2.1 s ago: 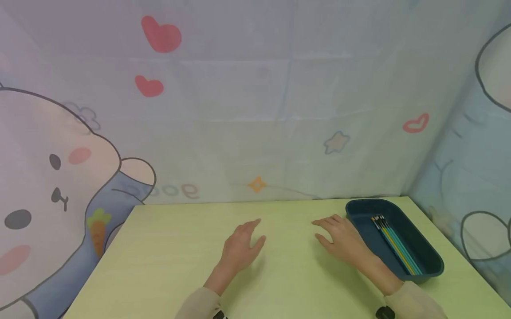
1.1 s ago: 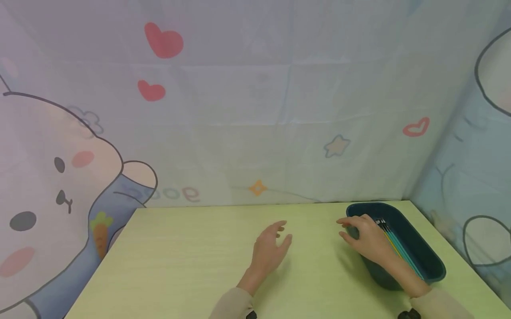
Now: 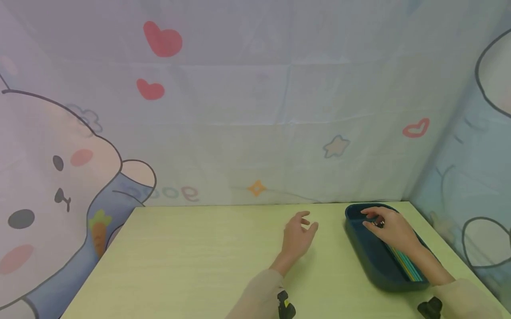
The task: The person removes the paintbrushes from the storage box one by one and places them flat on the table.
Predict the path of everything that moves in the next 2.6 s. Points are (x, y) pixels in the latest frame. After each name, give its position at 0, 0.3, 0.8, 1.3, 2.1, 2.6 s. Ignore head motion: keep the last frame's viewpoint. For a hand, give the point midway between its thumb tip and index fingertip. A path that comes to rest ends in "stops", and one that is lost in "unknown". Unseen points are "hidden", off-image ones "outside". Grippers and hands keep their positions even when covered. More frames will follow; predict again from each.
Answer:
left hand: (309, 214) (316, 211) (327, 210) (335, 212) (345, 219) (349, 222)
right hand: (355, 215) (356, 211) (364, 206) (376, 204) (393, 207) (397, 213)

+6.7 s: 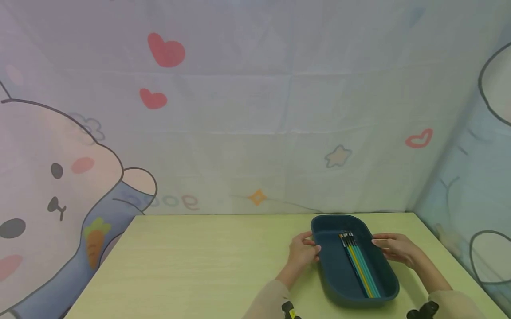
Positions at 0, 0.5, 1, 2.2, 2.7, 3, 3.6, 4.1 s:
dark blue storage box: (354, 260) (345, 259) (337, 258) (328, 257) stops
left hand: (311, 235) (303, 234) (295, 234) (287, 234) (287, 234) (286, 233) (289, 224) (296, 220)
right hand: (364, 234) (355, 233) (347, 233) (339, 232) stops

